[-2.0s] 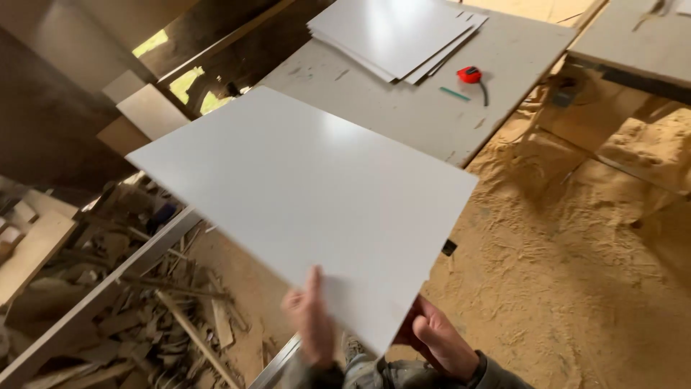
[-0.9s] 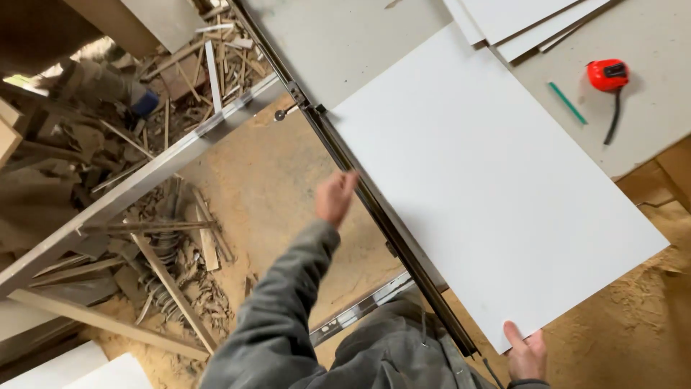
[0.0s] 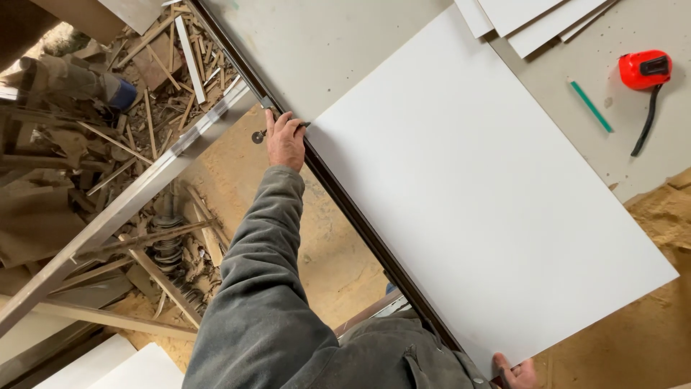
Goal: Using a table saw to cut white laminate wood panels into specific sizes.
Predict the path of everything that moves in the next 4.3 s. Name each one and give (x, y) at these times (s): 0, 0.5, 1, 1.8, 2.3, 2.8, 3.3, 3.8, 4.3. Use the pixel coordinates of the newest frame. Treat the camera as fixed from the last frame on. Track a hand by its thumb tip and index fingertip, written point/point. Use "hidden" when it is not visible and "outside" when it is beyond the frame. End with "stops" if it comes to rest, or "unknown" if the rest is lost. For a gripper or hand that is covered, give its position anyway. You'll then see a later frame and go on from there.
large white laminate panel: (488, 194) (489, 190) (538, 175) (565, 146) (604, 113) (645, 91) (662, 82) outside outside
sliding saw table with fence: (432, 16) (432, 16) outside outside outside outside outside outside outside
left hand: (304, 130)/(302, 125) (381, 274)/(408, 219) (424, 245)/(443, 208) (466, 201)/(483, 169) (508, 173)/(523, 140) (538, 155)/(552, 122) (549, 148)/(562, 116) (569, 138)/(581, 108) (590, 129)/(599, 103)
right hand: (500, 353)/(515, 341) (492, 356)/(496, 349) (518, 344)/(517, 349) (575, 296)/(563, 300) (609, 267)/(597, 269) (646, 253)/(631, 258) (666, 248)/(653, 253) (662, 215)/(689, 207) (641, 190)/(683, 187)

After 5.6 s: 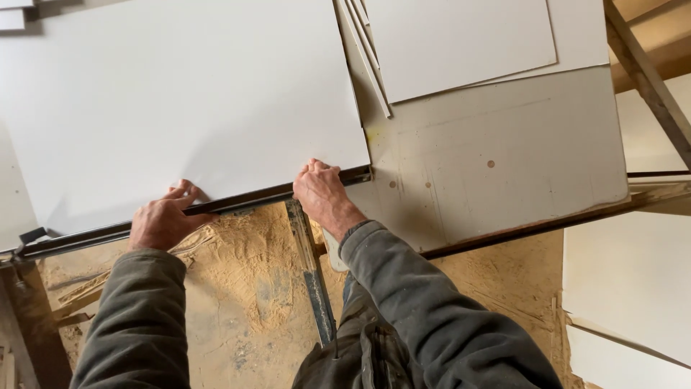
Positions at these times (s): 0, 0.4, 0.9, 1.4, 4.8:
large white laminate panel: (184, 97) (186, 67) (175, 65) (196, 124) (297, 311)
sliding saw table with fence: (11, 194) (20, 202) outside outside outside
left hand: (214, 220)/(196, 194) (204, 196)/(185, 168) (207, 187)/(188, 165) (231, 240)/(214, 218) outside
right hand: (304, 189)/(309, 167) (295, 163)/(304, 145) (293, 165)/(305, 142) (320, 217)/(333, 203) (428, 289)/(432, 269)

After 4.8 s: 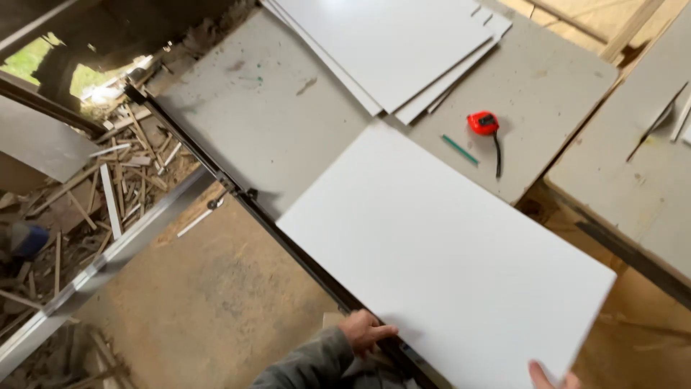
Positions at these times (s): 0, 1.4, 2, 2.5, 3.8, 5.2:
large white laminate panel: (443, 265) (415, 219) (439, 203) (415, 197) (466, 148) (503, 105)
sliding saw table with fence: (340, 113) (328, 109) (363, 72) (380, 90) (417, 61) (399, 73)
left hand: (388, 324)/(382, 332) (342, 310)/(359, 265) (364, 268)/(375, 229) (370, 260)/(379, 228) (431, 209)/(433, 184) (471, 168)/(468, 155)
right hand: (526, 357)/(537, 352) (471, 338)/(493, 336) (474, 315)/(494, 301) (448, 318)/(488, 305) (469, 254)/(485, 233) (506, 211)/(521, 191)

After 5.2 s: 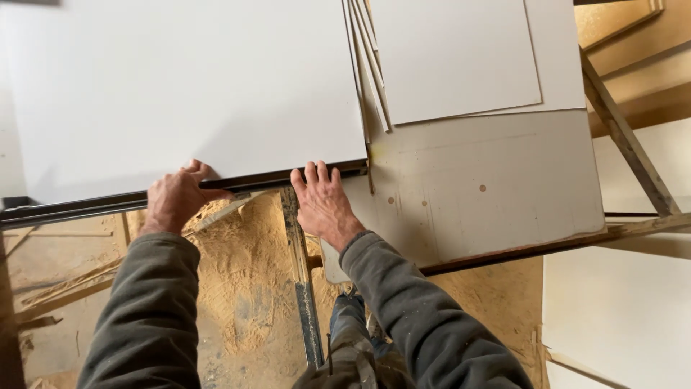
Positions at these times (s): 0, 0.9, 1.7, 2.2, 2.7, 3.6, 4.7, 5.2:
large white laminate panel: (186, 76) (225, 271) (290, 309) (250, 338) (187, 382) outside stops
sliding saw table with fence: (9, 162) outside (285, 386) stops
left hand: (227, 197)/(210, 180) (259, 377)/(209, 383) outside unknown
right hand: (307, 204)/(298, 169) (377, 326)/(380, 328) unknown

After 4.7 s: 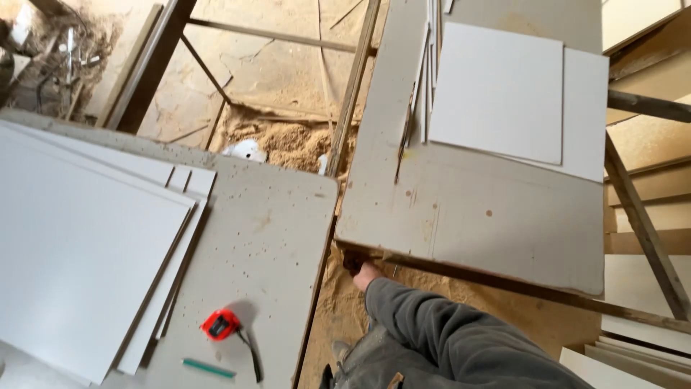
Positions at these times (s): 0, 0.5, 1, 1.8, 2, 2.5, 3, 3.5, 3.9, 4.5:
right hand: (352, 271)/(355, 267) (394, 316)/(401, 308) outside (526, 357)/(523, 347) (535, 368)/(529, 355) (657, 360)/(651, 342) (668, 351)/(646, 347) (625, 258)/(608, 258) (638, 204)/(619, 199) (589, 98)/(573, 95)

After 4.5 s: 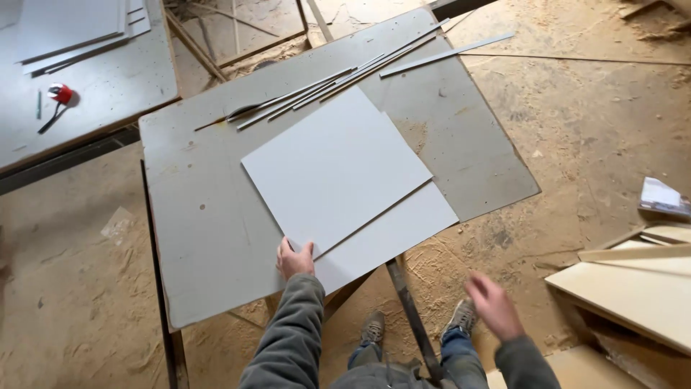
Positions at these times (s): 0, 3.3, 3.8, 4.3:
pair of small white panels: (348, 186) hidden hidden outside
bunch of thin offcut strips: (345, 79) (404, 126) (464, 90) (669, 113)
right hand: (467, 288)/(471, 275) (429, 158)/(446, 149) (497, 130)/(505, 131) (678, 154)/(683, 168)

